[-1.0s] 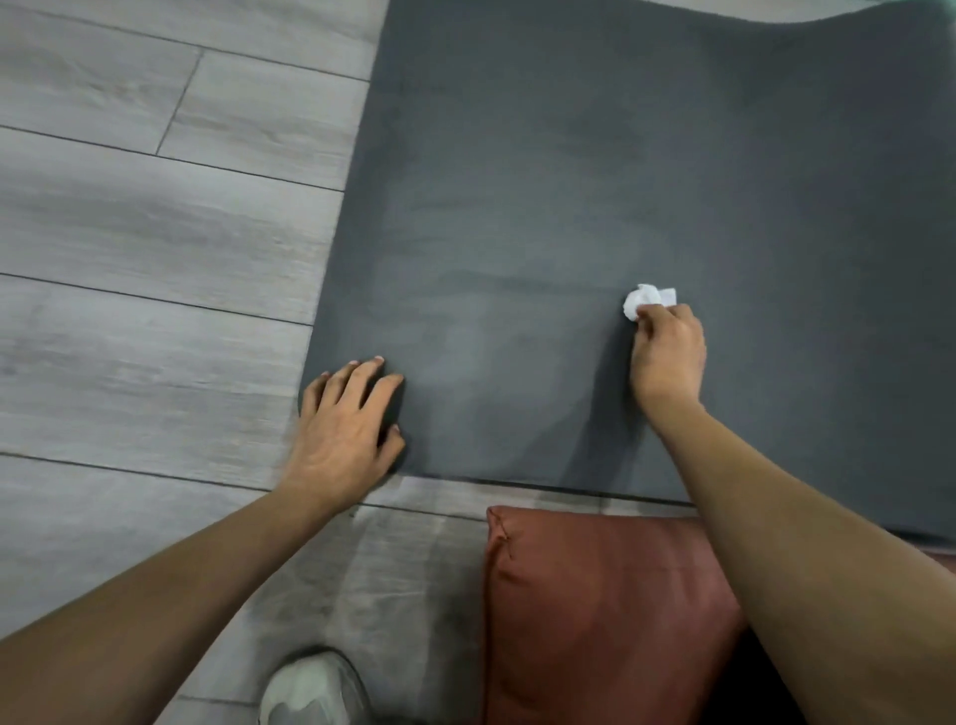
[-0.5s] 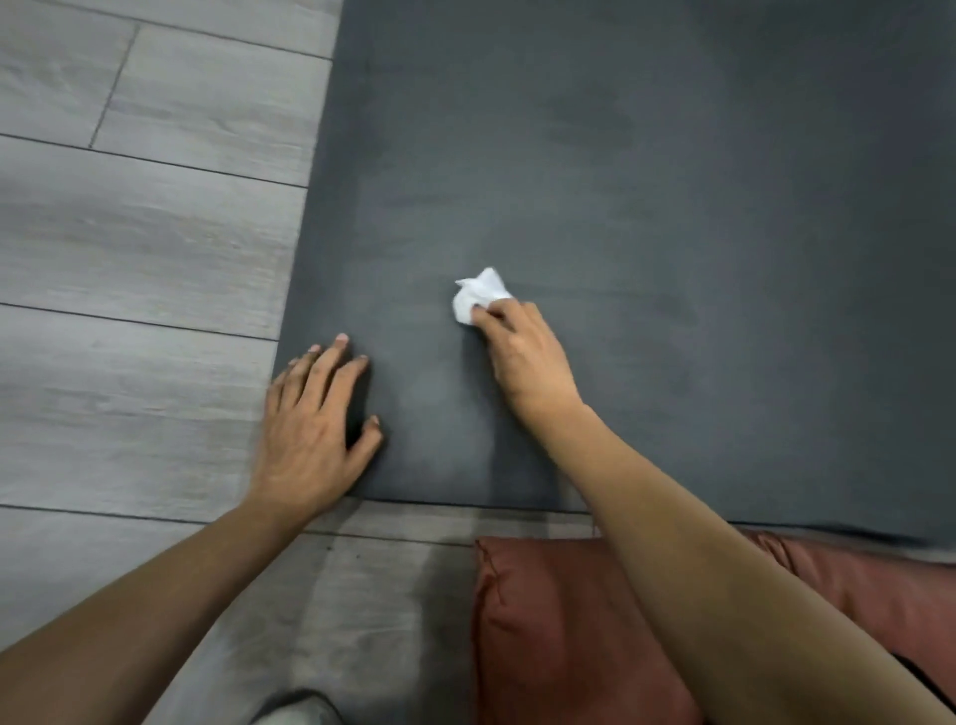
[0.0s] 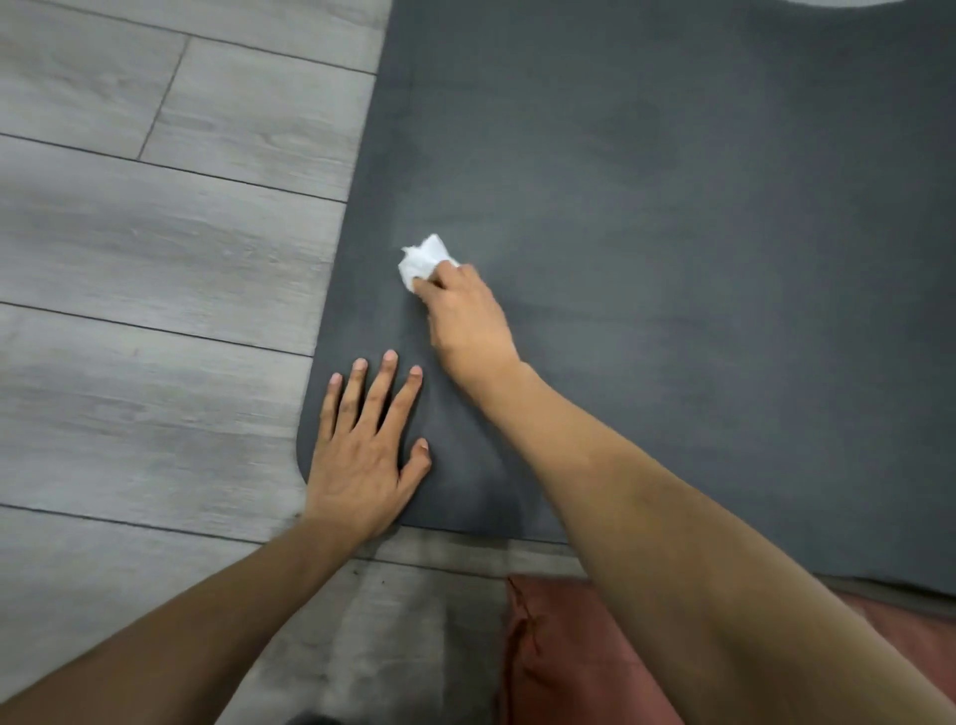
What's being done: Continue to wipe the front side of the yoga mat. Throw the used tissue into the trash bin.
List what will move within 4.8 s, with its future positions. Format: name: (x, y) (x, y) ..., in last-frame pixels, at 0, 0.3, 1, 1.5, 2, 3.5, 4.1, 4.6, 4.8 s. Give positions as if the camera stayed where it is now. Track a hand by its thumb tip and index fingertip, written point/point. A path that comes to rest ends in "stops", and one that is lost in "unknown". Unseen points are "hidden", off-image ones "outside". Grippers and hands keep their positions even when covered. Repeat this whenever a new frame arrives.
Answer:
crumpled white tissue: (426, 262) (421, 307) (458, 346) (326, 471) (522, 438) hidden hidden hidden hidden
dark gray yoga mat: (657, 269) (657, 269) (657, 269) (636, 292) (720, 302) hidden hidden hidden hidden
left hand: (419, 439)/(409, 370) (420, 441)/(408, 372) (418, 435)/(402, 369) (279, 419)/(289, 393) (334, 389)/(322, 377) unknown
right hand: (441, 315)/(426, 290) (446, 338)/(430, 326) (482, 363)/(474, 364) (361, 499)/(352, 496) (558, 453)/(548, 435) unknown

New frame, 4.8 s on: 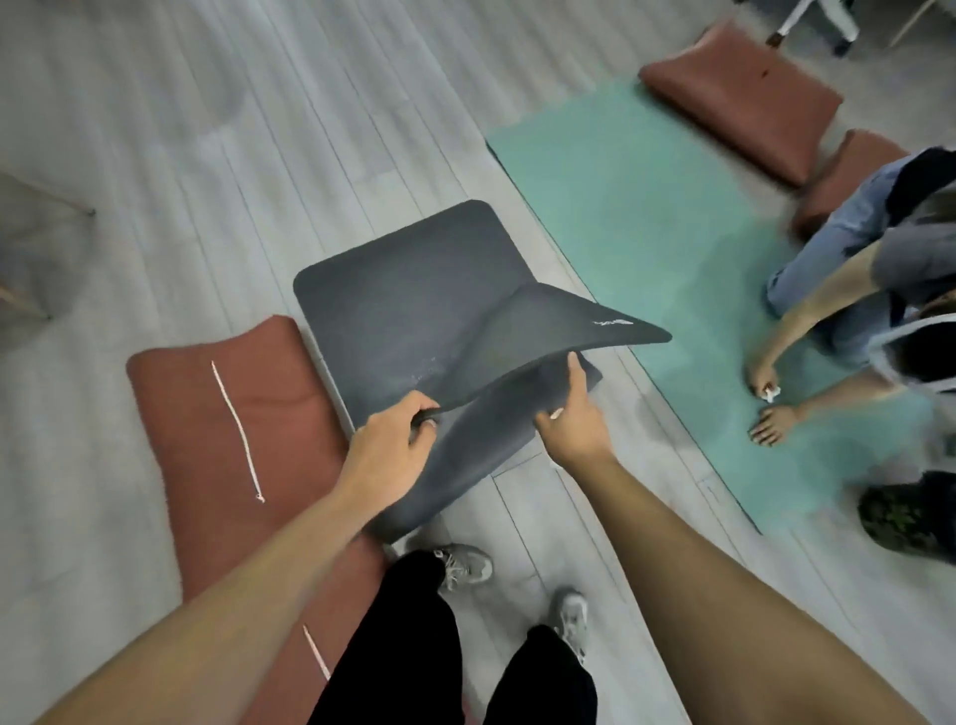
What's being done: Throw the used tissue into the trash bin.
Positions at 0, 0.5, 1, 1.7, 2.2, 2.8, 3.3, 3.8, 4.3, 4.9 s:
dark gray yoga mat: (448, 351) (500, 420) (512, 506) (529, 516) (544, 522) (542, 533) stops
long rust-red cushion with white zipper: (321, 643) (321, 643) (321, 643) (321, 643) (321, 643) (321, 643) (321, 643) outside outside outside
left hand: (426, 422)/(434, 412) outside outside outside outside outside outside outside outside outside
right hand: (546, 413)/(574, 355) (703, 502)/(705, 462) (744, 690)/(729, 655) outside/(754, 720) outside outside outside outside outside outside

